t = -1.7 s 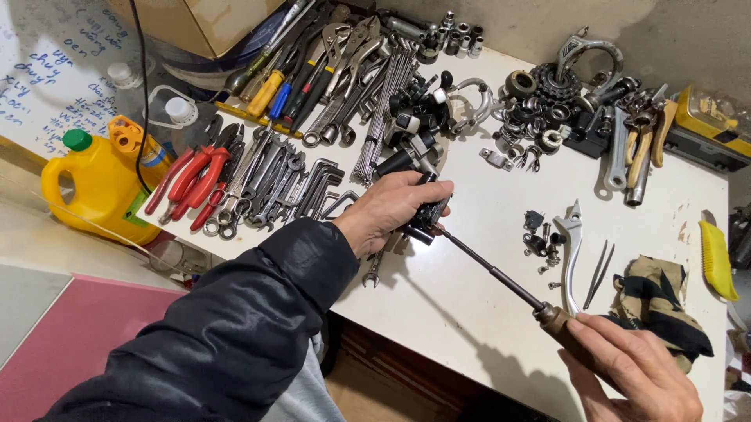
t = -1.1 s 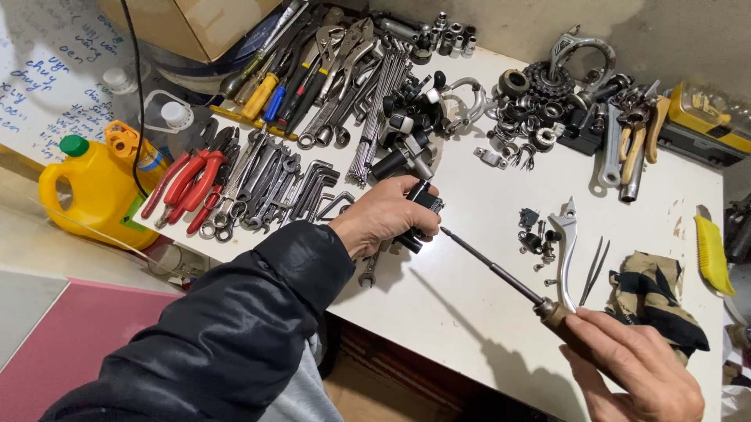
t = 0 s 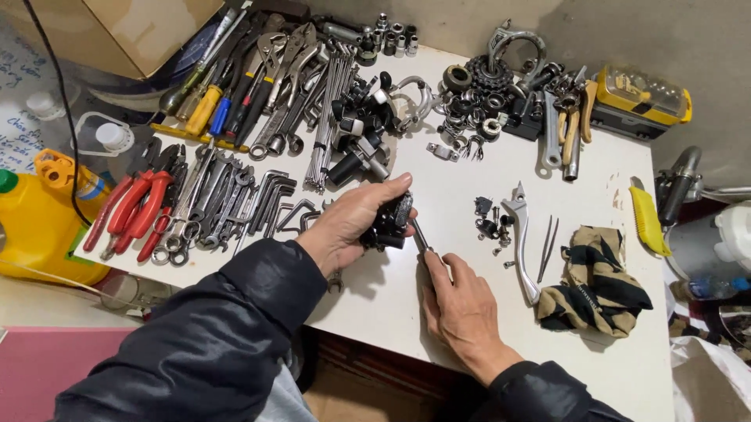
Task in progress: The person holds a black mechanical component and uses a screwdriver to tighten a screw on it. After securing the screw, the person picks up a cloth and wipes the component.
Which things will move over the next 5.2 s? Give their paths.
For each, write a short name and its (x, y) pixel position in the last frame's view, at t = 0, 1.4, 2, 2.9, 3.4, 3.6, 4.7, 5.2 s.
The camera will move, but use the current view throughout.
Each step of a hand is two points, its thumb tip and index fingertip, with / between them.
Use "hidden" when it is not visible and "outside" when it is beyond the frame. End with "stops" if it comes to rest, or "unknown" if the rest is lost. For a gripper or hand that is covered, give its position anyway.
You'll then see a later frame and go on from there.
black brake master cylinder body: (390, 222) (421, 245) (414, 236) (413, 230) (417, 232) (420, 235) stops
wooden-handled screwdriver: (429, 257) (449, 245) stops
black reservoir cover: (402, 211) (432, 236) (425, 230) (424, 223) (428, 225) (431, 228) stops
left hand: (412, 178)/(406, 190) (440, 207)/(435, 222) (429, 199)/(429, 217) (424, 193)/(428, 211) (429, 197)/(428, 213) (430, 199)/(429, 216) (443, 204)/(439, 219) (441, 202)/(440, 217)
right hand: (425, 284)/(430, 252) (446, 226)/(442, 227) (502, 227)/(499, 228) (490, 244)/(491, 241) (460, 253)/(457, 245) (444, 253)/(440, 245) (512, 238)/(514, 242) (487, 247)/(491, 250)

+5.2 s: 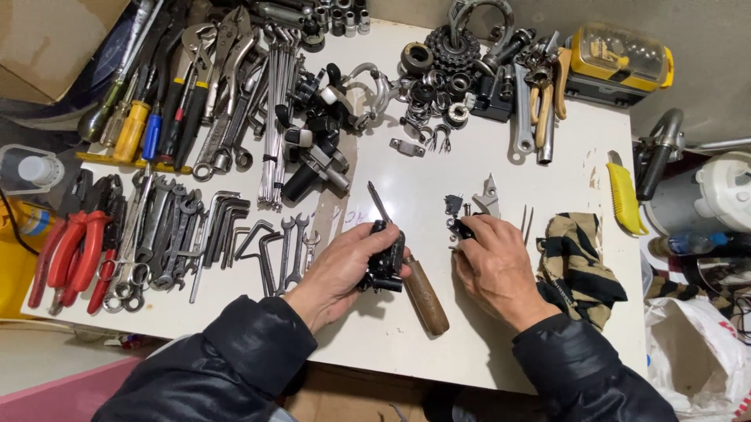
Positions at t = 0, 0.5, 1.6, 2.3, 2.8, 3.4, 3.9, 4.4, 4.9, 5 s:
black brake master cylinder body: (385, 260) (396, 271) (398, 277) (390, 274) (386, 267) (375, 253) (379, 252) (377, 251) (375, 245) (365, 230)
wooden-handled screwdriver: (412, 266) (412, 266) (412, 266) (412, 266) (412, 266) (412, 266) (412, 266) (412, 266) (399, 269) (391, 265)
black reservoir cover: (397, 252) (405, 258) (413, 261) (417, 269) (437, 247) (427, 215) (413, 203) stops
left hand: (397, 226)/(401, 236) (397, 230)/(405, 231) (408, 245)/(417, 233) (393, 231)/(410, 237) (391, 223)/(401, 248) (373, 205)/(386, 231) (366, 204)/(386, 231) (362, 203)/(384, 225) (351, 198)/(381, 213) (339, 187)/(372, 198)
right hand: (458, 251)/(463, 252) (410, 270)/(412, 258) (418, 270)/(420, 252) (429, 266)/(421, 244) (444, 251)/(446, 226) (432, 218)/(429, 199) (421, 205)/(420, 190) (426, 240)/(424, 225) (397, 291)/(407, 246) (390, 291)/(399, 247)

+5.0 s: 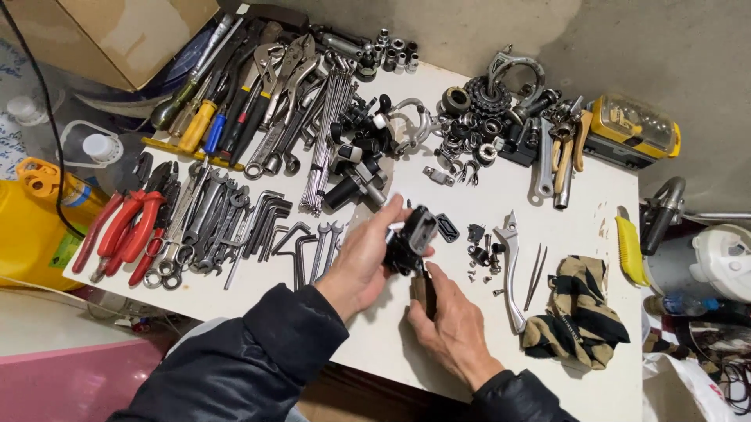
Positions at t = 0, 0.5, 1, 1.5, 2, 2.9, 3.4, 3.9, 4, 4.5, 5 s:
black brake master cylinder body: (411, 240) (364, 195) (372, 202) (343, 185) (337, 183) (387, 214) (404, 240) (419, 254) (421, 257) (427, 298) (454, 288)
wooden-handled screwdriver: (422, 277) (390, 237) (423, 243) (364, 279) (361, 290) (354, 266) stops
tan and black striped cloth: (576, 314) (576, 314) (576, 314) (576, 314) (576, 314) (576, 314) (574, 311) (614, 296) (580, 288) (472, 289) (508, 291)
left hand: (396, 198)/(418, 213) (338, 146)/(375, 168) (348, 152)/(378, 175) (316, 134)/(359, 157) (308, 134)/(350, 154) (382, 181)/(397, 187) (403, 194)/(420, 220) (414, 213)/(424, 233) (415, 217)/(429, 237) (435, 254)/(443, 277) (442, 248)/(452, 268)
right hand: (415, 303)/(427, 264) (375, 253)/(397, 228) (407, 259)/(428, 234) (353, 304)/(374, 271) (350, 314)/(364, 282) (426, 300)/(439, 271) (560, 328)/(576, 292) (637, 297)/(638, 264) (606, 285)/(607, 250) (461, 292)/(460, 262) (515, 277)/(504, 251)

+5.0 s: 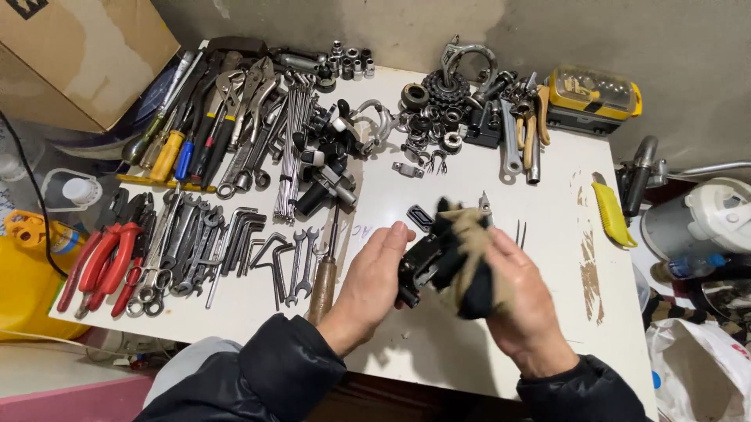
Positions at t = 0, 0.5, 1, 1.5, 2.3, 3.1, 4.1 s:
black brake master cylinder body: (419, 266) (418, 288) hidden hidden (411, 287) (419, 299) (408, 289)
tan and black striped cloth: (467, 258) (454, 283) (448, 306) (442, 308) (454, 300) (461, 307) (452, 315)
left hand: (398, 226)/(417, 248) (412, 242)/(419, 247) (422, 255)/(422, 246) (423, 251)/(424, 247) (427, 253)/(421, 284) (427, 263)/(409, 283) (408, 245)/(399, 271)
right hand: (476, 245)/(468, 224) (450, 257)/(440, 240) (429, 273)/(419, 262) (427, 273)/(419, 263) (441, 272)/(440, 261) (440, 260)/(444, 274) (439, 278)/(433, 271)

